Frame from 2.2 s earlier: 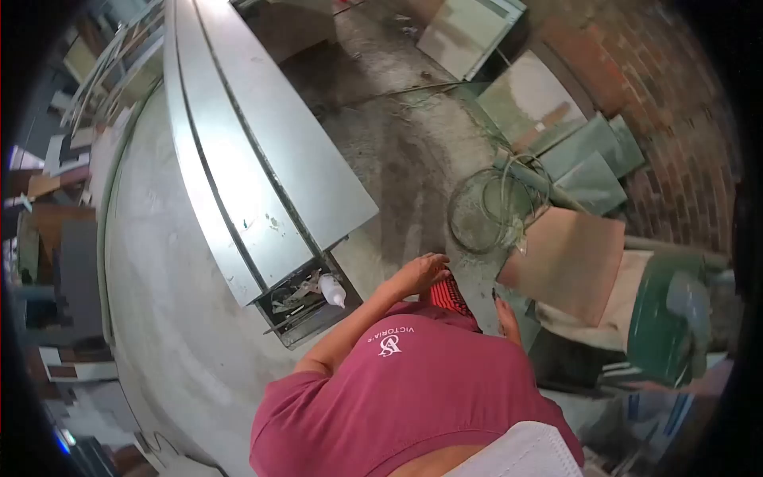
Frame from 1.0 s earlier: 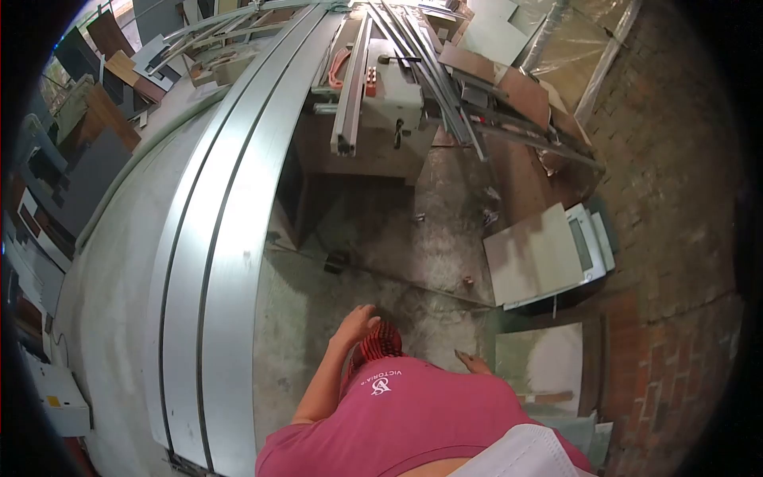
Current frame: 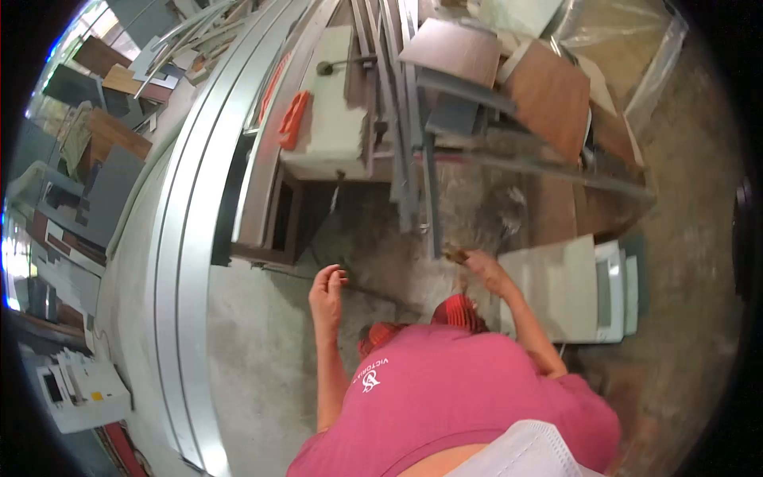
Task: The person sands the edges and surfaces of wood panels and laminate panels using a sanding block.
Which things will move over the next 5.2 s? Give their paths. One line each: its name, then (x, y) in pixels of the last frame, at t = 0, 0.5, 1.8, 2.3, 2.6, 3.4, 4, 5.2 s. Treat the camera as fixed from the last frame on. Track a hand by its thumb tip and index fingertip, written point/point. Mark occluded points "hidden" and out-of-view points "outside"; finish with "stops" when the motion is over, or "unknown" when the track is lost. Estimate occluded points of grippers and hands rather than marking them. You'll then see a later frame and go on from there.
tan sandpaper sanding block: (455, 254) (510, 86) (441, 48) (415, 46) (452, 19) (494, 36) (540, 38) (439, 51)
small square brown wood panel: (453, 50) (453, 50) (453, 50) (453, 50) (453, 50) (452, 39) (505, 3) (492, 75)
left hand: (336, 273)/(338, 267) (450, 139)/(434, 125) (486, 83)/(463, 67) (483, 83)/(460, 66) (489, 84)/(462, 68) (410, 24)/(409, 33) (492, 16)/(491, 9) (502, 114)/(503, 92)
right hand: (468, 263)/(465, 251) (527, 102)/(521, 87) (454, 47)/(440, 41) (424, 45)/(410, 44) (460, 25)/(453, 19) (505, 43)/(500, 37) (544, 38)/(536, 35) (459, 59)/(442, 52)

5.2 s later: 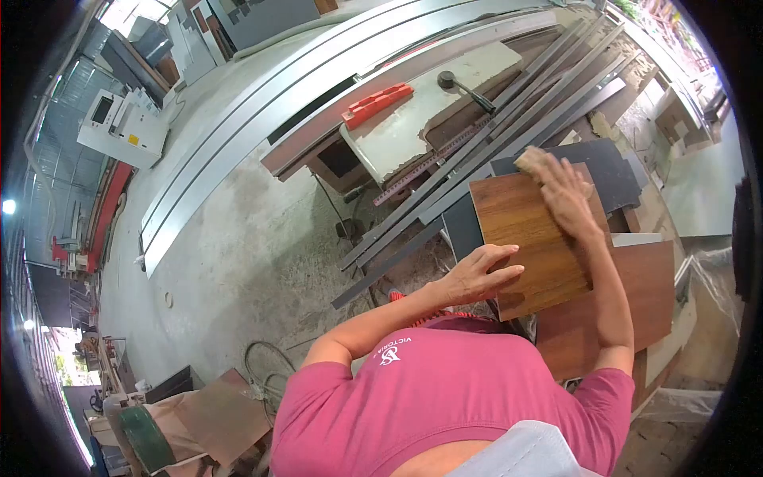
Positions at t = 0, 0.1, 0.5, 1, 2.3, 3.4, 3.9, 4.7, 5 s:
tan sandpaper sanding block: (536, 162) (568, 155) (621, 226) (634, 198) (462, 257) (584, 172) (627, 167) (645, 264) (657, 288)
small square brown wood panel: (534, 242) (535, 240) (536, 242) (463, 220) (225, 154) stops
wide dark grey notched panel: (525, 197) (525, 197) (525, 197) (525, 197) (525, 197) (525, 197) (525, 197) (584, 202) (605, 196)
left hand: (504, 283)/(520, 270) (503, 285)/(519, 273) (504, 277)/(516, 271) (423, 213)/(439, 191) (226, 177)/(228, 179) (491, 283)/(499, 277) (532, 267)/(539, 271) (547, 268)/(568, 256) (616, 194)/(608, 175)
right hand: (548, 189)/(540, 165) (574, 178)/(571, 157) (636, 249)/(624, 226) (638, 227)/(620, 202) (482, 272)/(473, 251) (580, 189)/(583, 171) (617, 173)/(620, 163) (656, 274)/(649, 264) (670, 304)/(667, 291)

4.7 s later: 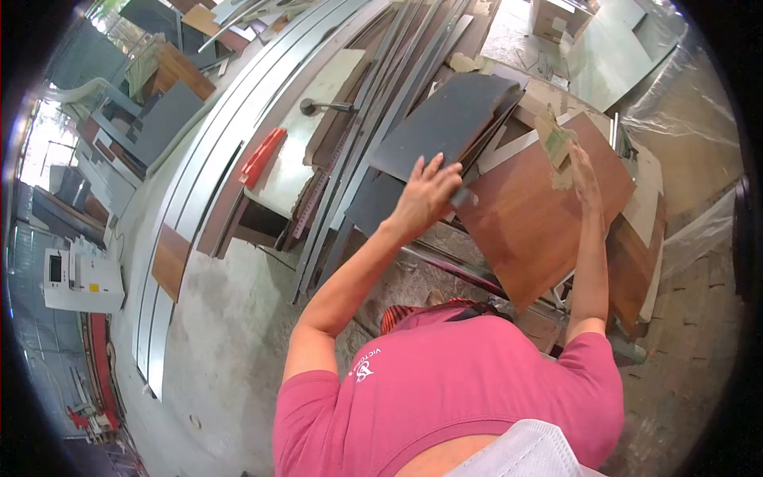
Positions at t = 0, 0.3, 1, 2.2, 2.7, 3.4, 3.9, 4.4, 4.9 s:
tan sandpaper sanding block: (554, 143) (582, 154) (370, 154) (504, 160) (401, 137) (282, 199) (372, 166) (548, 161) (603, 181)
wide dark grey notched panel: (444, 129) (434, 107) (401, 172) (312, 226) (148, 291) (158, 267) (163, 264) stops
left hand: (451, 203)/(459, 180) (426, 96)/(417, 90) (268, 160)/(298, 149) (188, 275)/(209, 260) (129, 356)/(134, 343) (156, 312)/(166, 308) (169, 303)/(184, 305) (245, 257)/(269, 245) (491, 258)/(496, 259)
right hand: (570, 144)/(560, 141) (603, 158)/(595, 151) (401, 193)/(382, 165) (505, 181)/(502, 157) (425, 170)/(425, 142) (282, 229)/(301, 191) (378, 197)/(395, 172) (550, 184)/(548, 169) (586, 190)/(591, 177)

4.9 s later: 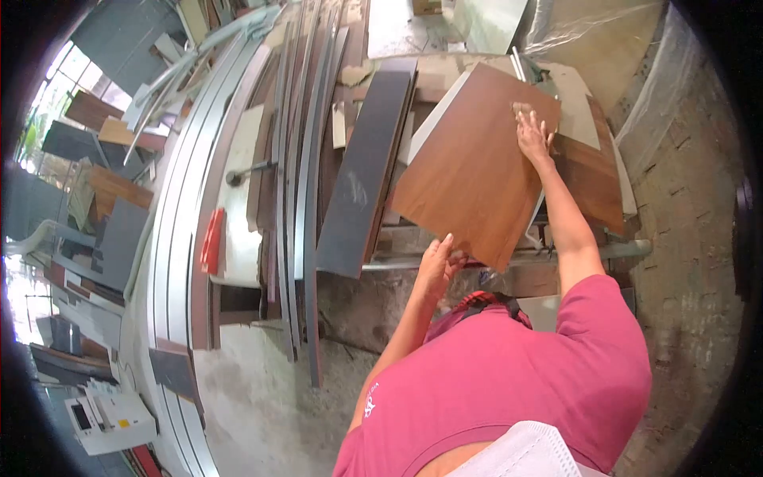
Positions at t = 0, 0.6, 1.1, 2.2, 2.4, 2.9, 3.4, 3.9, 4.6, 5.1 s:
tan sandpaper sanding block: (525, 113) (553, 107) (477, 119) (552, 109) (584, 132) (623, 151) (599, 144) (382, 264) (311, 203) (451, 108)
large reddish-brown wood panel: (475, 167) (487, 162) (485, 164) (487, 157) (489, 160) (510, 120) (397, 102) (377, 184) (378, 206) (365, 220)
left hand: (447, 237)/(454, 236) (457, 228)/(468, 231) (460, 231)/(469, 240) (452, 246)/(457, 208) (453, 238)/(482, 217) (478, 159)/(489, 137) (315, 127)/(333, 124) (307, 265)/(331, 251) (313, 291)/(326, 273) (310, 281)/(328, 264)
right hand: (512, 130)/(512, 116) (542, 126)/(544, 114) (465, 154)/(457, 136) (553, 120)/(553, 114) (587, 137)/(586, 129) (632, 168)/(628, 163) (608, 158)/(602, 147) (409, 274)/(393, 272) (329, 214)/(318, 215) (465, 117)/(452, 108)

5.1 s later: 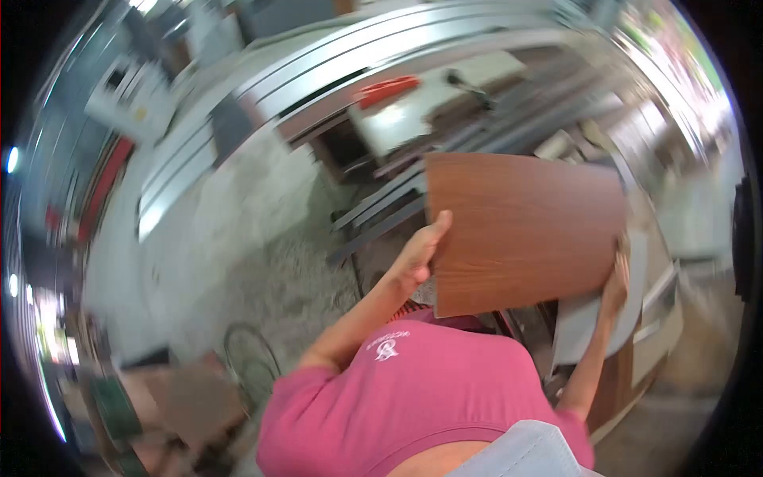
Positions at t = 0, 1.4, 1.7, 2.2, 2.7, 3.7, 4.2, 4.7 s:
tan sandpaper sanding block: (622, 244) (596, 198) (590, 211) (595, 234) (586, 174) (641, 156) (583, 173) (620, 201)
large reddish-brown wood panel: (522, 230) (212, 123) (228, 130) stops
narrow dark grey laminate plank: (606, 226) (606, 226) (606, 226) (606, 226) (549, 200) (579, 170) (572, 188) (548, 207)
left hand: (447, 212)/(464, 217) (193, 149)/(199, 145) (224, 155)/(229, 153) (262, 142)/(278, 140) (453, 211)/(462, 217) (458, 192)/(458, 177) (455, 221)/(457, 204) (440, 232)/(451, 215)
right hand: (621, 260)/(623, 245) (601, 218)/(609, 211) (591, 233)/(602, 226) (585, 268)/(596, 254) (578, 192)/(575, 186) (639, 179)/(637, 172) (585, 194)/(581, 188) (623, 214)/(623, 207)

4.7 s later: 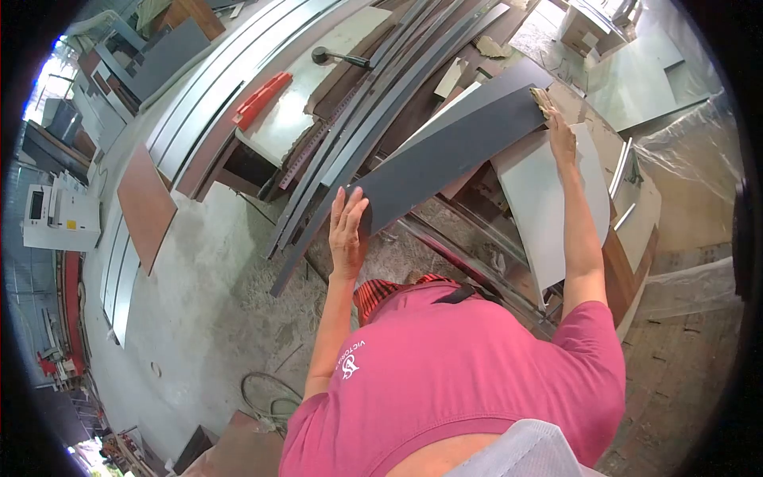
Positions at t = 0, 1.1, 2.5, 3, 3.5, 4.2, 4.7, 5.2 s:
tan sandpaper sanding block: (544, 103) (368, 172) (584, 133) (607, 166) (465, 143) (430, 124) (529, 57) (400, 64)
narrow dark grey laminate plank: (451, 149) (466, 124) (126, 209) (138, 202) (143, 197) stops
narrow grey laminate plank: (474, 139) (474, 139) (474, 139) (474, 139) (474, 139) (466, 131) (465, 140) (461, 128)
left hand: (360, 218)/(361, 198) (391, 210)/(379, 192) (129, 259)/(136, 251) (146, 234)/(154, 229) (164, 186)/(185, 169) (381, 180)/(386, 187) (395, 176)/(396, 189) (379, 160)/(375, 153)
right hand: (551, 114)/(550, 108) (408, 189)/(394, 182) (601, 136)/(605, 126) (606, 181)/(608, 176) (485, 171)/(481, 160) (443, 138)/(435, 128) (530, 61)/(532, 60) (443, 75)/(432, 67)

